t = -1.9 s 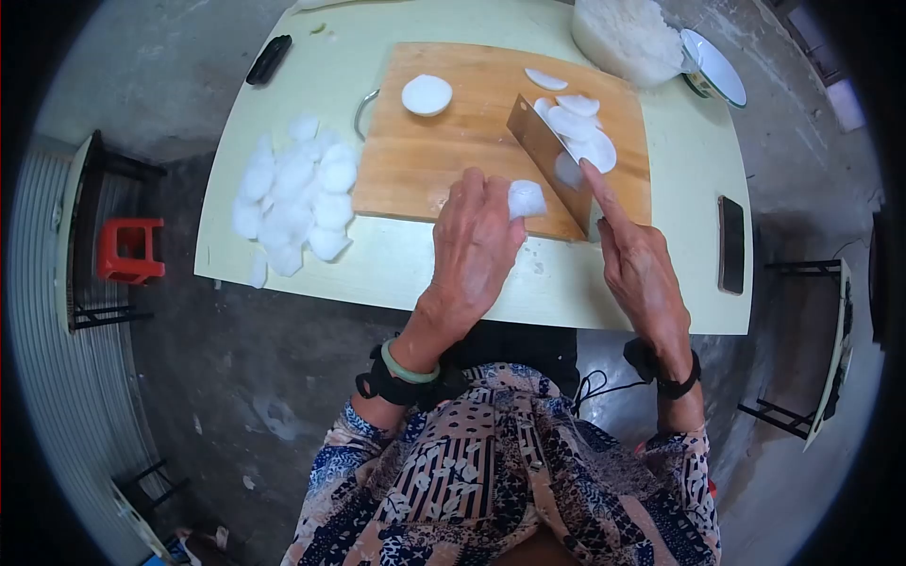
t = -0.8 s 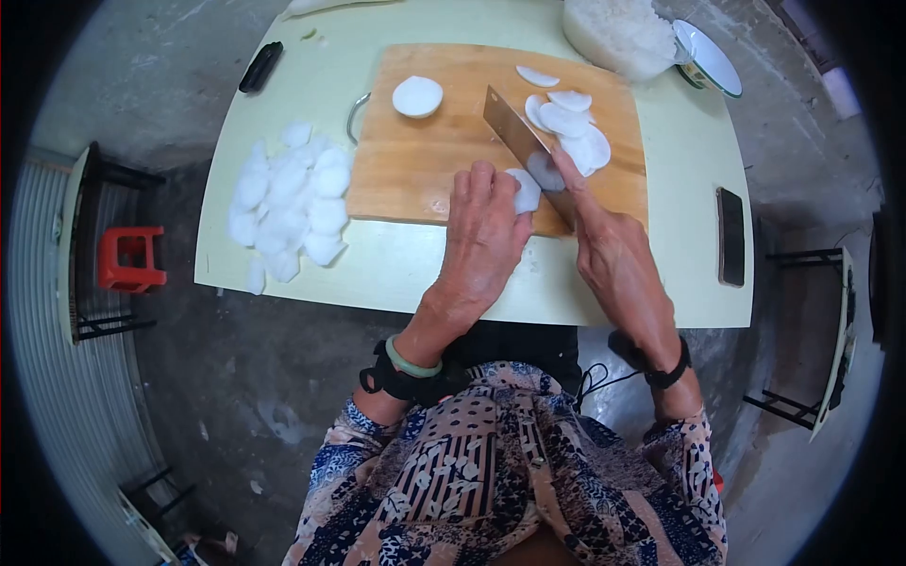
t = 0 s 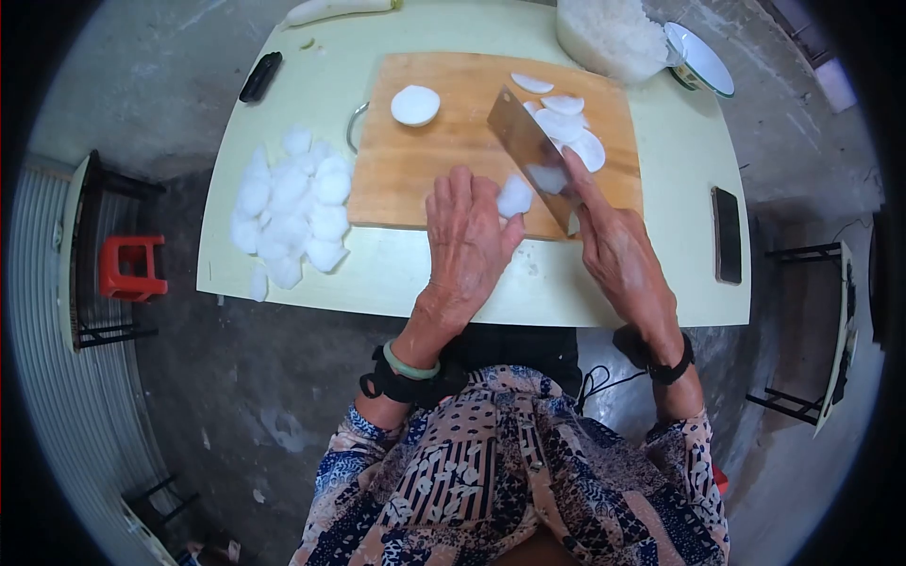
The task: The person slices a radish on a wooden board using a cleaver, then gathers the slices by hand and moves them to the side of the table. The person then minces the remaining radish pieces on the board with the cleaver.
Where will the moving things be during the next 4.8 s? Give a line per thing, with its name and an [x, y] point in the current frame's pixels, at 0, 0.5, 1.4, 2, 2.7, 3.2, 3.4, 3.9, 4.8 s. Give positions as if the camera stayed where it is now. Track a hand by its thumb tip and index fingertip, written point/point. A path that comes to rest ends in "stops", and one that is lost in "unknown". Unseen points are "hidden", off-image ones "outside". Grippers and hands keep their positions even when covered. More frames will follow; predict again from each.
steel cleaver with black handle: [537, 158] [562, 177] [573, 178] [597, 175] [653, 184] [609, 204] [567, 216] [573, 175] [548, 168]
small thin radish slice: [514, 195] [531, 224] [517, 280] [312, 175] hidden hidden hidden hidden hidden
round radish slice: [559, 125] [559, 125] hidden hidden [559, 128] [485, 116] [433, 154] [503, 195] [503, 190]
left hand: [509, 221]/[495, 193] [512, 218]/[514, 210] [510, 289]/[505, 272] [306, 190]/[301, 169] [559, 150]/[567, 124] [489, 112]/[488, 112] [430, 145]/[435, 152] [499, 197]/[488, 172] [507, 194]/[490, 172]
right hand: [586, 215]/[573, 153] [601, 278]/[604, 237] [597, 281]/[604, 243] [618, 273]/[617, 248] [652, 280]/[651, 258] [649, 303]/[657, 268] [625, 303]/[623, 266] [632, 281]/[629, 227] [610, 264]/[605, 207]

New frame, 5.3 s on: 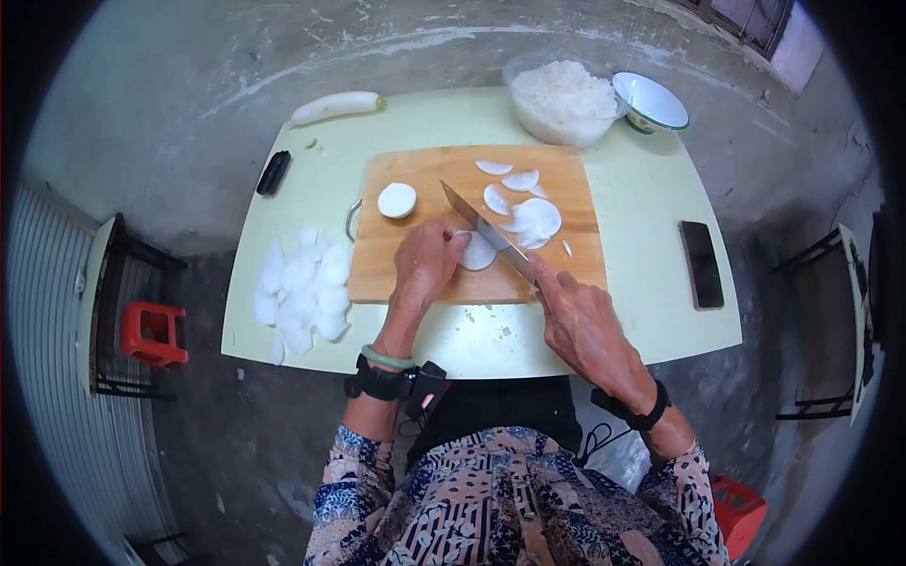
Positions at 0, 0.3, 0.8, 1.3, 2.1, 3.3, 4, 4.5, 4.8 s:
steel cleaver with black handle: [488, 232] [489, 219] [494, 228] [491, 218] [494, 227] [512, 238] [599, 237] [573, 246] [455, 281]
round radish slice: [476, 250] [475, 249] [488, 260] [476, 255] [470, 246] [303, 254] hidden hidden hidden
half-round radish slice: [495, 200] [495, 200] [495, 200] hidden hidden hidden [496, 197] [466, 182] [378, 211]
left hand: [460, 236]/[447, 241] [459, 240]/[453, 239] [471, 253]/[464, 248] [467, 259]/[461, 253] [457, 243]/[451, 239] [293, 252]/[290, 249] [494, 203]/[485, 189] [461, 183]/[451, 163] [367, 216]/[351, 205]
right hand: [556, 307]/[539, 254] [546, 286]/[535, 240] [550, 289]/[537, 247] [550, 299]/[541, 250] [548, 288]/[539, 245] [568, 315]/[559, 276] [621, 328]/[625, 292] [615, 334]/[616, 292] [516, 338]/[502, 295]

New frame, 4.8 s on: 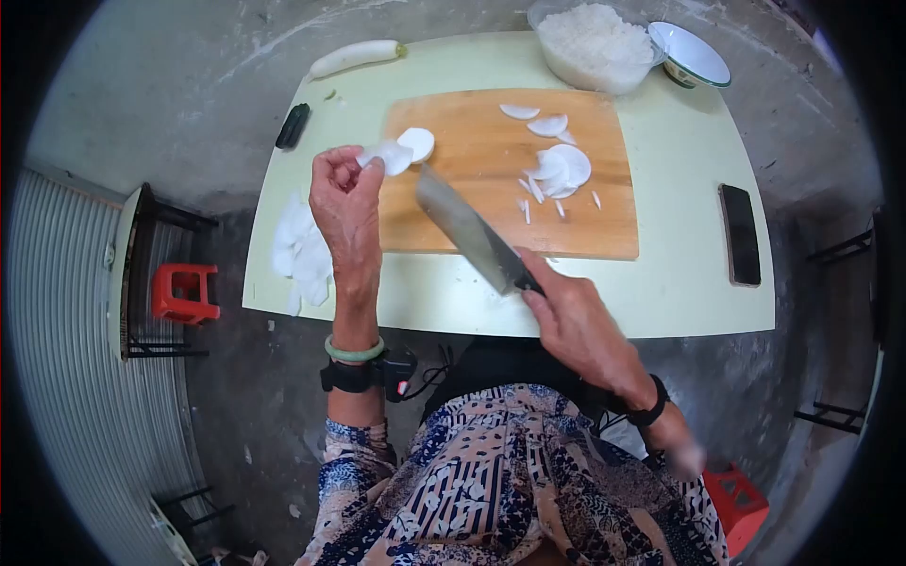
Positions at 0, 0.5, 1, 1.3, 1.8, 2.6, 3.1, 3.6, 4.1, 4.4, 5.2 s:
steel cleaver with black handle: [469, 231] [544, 188] [504, 195] [520, 192] [515, 176] [504, 191] [501, 197] [571, 165] [619, 197] [626, 212] [604, 202]
half-round radish slice: [385, 157] [483, 208] [492, 219] [489, 220] [497, 212] [490, 220] [483, 216] [344, 201] hidden hidden hidden
half-round radish slice: hidden hidden hidden hidden hidden hidden hidden hidden [554, 161] [556, 161] [499, 176]
left hand: [376, 162]/[359, 152] [480, 219]/[478, 201] [492, 240]/[478, 222] [485, 239]/[471, 221] [491, 221]/[478, 202] [478, 227]/[471, 213] [477, 222]/[460, 216] [335, 201]/[330, 204] [524, 164]/[518, 150] [547, 153]/[533, 154] [471, 168]/[465, 171]
right hand: [533, 296]/[519, 248] [602, 273]/[596, 222] [572, 280]/[563, 221] [580, 278]/[569, 221] [578, 285]/[571, 222] [565, 296]/[562, 231] [565, 292]/[556, 238] [629, 285]/[630, 231] [647, 304]/[652, 263] [651, 313]/[660, 271] [634, 317]/[642, 273]

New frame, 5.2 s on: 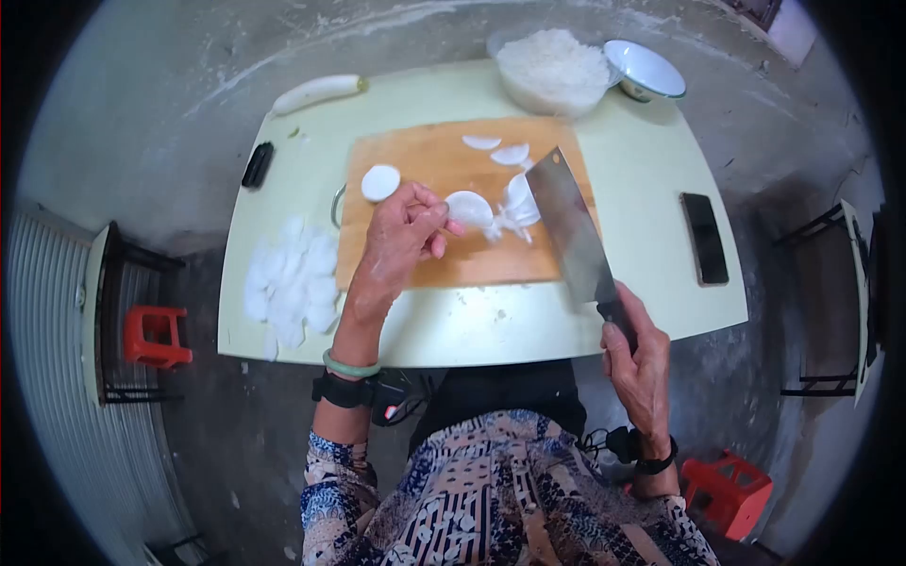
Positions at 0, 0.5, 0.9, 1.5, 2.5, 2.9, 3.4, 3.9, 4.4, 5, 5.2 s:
steel cleaver with black handle: [571, 226] [514, 238] [493, 243] [508, 240] [494, 237] [483, 240] [556, 228] [590, 234] [604, 243] stops
half-round radish slice: [469, 211] [469, 248] [467, 250] [467, 251] [468, 249] [468, 256] [446, 239] hidden hidden hidden hidden
round radish slice: [524, 200] [524, 200] [524, 200] [524, 200] [524, 200] [524, 200] [524, 200] [524, 200] [524, 200] [544, 198] [548, 204]
left hand: [439, 204]/[435, 207] [444, 245]/[433, 251] [445, 250]/[436, 256] [451, 229]/[449, 230] [461, 271]/[456, 259] [449, 281]/[450, 270] [442, 246]/[435, 239] [278, 238]/[269, 237] [513, 187]/[502, 173] [531, 181]/[518, 180] [533, 186]/[532, 176]
right hand: [609, 332]/[612, 290] [580, 331]/[573, 278] [558, 327]/[546, 271] [568, 325]/[555, 270] [559, 316]/[546, 260] [553, 326]/[538, 268] [606, 328]/[607, 276] [629, 330]/[631, 285] [635, 337]/[640, 294] [638, 324]/[643, 278] [636, 324]/[644, 277]

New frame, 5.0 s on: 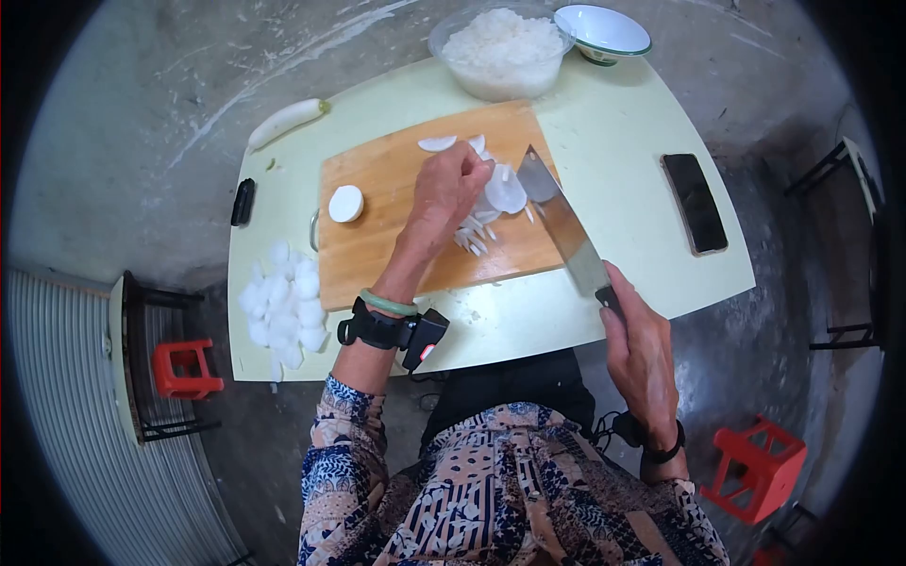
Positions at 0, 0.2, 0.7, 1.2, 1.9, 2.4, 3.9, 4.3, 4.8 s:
steel cleaver with black handle: [563, 221] [560, 223] [442, 291] [469, 248] [467, 247] [453, 242] [438, 239] [447, 245] [454, 239]
round radish slice: [504, 190] [508, 195] [345, 244] [451, 257] [438, 262] [440, 255] [437, 263] [433, 256] [430, 256]
left hand: [488, 175]/[475, 176] [490, 180]/[487, 170] [330, 257]/[319, 238] [428, 268]/[414, 249] [418, 275]/[410, 252] [443, 278]/[417, 258] [437, 291]/[427, 256] [429, 285]/[421, 267] [428, 282]/[422, 270]
right hand: [612, 314]/[611, 262] [609, 314]/[610, 262] [522, 347]/[507, 302] [547, 328]/[530, 277] [544, 324]/[516, 266] [534, 316]/[499, 258] [524, 326]/[491, 266] [527, 320]/[495, 264] [534, 309]/[499, 253]

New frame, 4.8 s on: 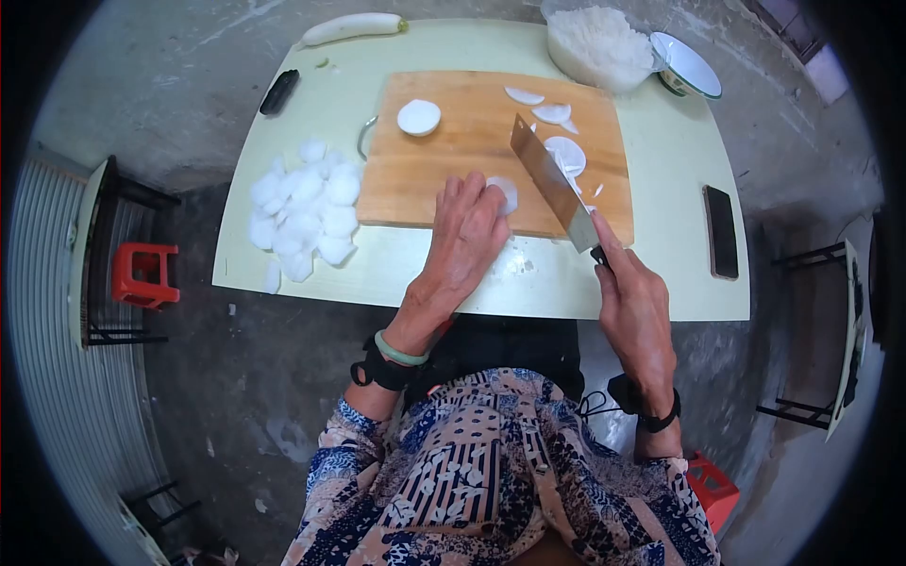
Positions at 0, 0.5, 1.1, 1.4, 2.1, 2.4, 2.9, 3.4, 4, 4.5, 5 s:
steel cleaver with black handle: [553, 183] [554, 189] [564, 203] [564, 203] [640, 201] [631, 200] [553, 199] [567, 175] [532, 169] [551, 181] [546, 178]
round radish slice: [500, 195] [501, 196] [366, 160] [271, 202] hidden hidden hidden hidden hidden hidden hidden
half-moon radish slice: [552, 113] [552, 113] [552, 113] [552, 113] [552, 113] [564, 110] [466, 77] [463, 190] [506, 199] [516, 199] [516, 196]
left hand: [493, 220]/[495, 205] [502, 212]/[483, 189] [355, 172]/[344, 154] [268, 202]/[265, 187] [482, 149]/[481, 123] [552, 120]/[560, 106] [448, 90]/[456, 81] [441, 182]/[451, 167] [487, 195]/[482, 190] [497, 186]/[502, 177] [510, 214]/[508, 192]
right hand: [604, 271]/[600, 208] [597, 287]/[597, 224] [601, 293]/[607, 241] [607, 295]/[611, 239] [652, 287]/[661, 250] [646, 287]/[655, 251] [600, 308]/[598, 251] [618, 257]/[612, 207] [592, 285]/[585, 219] [602, 277]/[599, 212] [599, 271]/[592, 208]

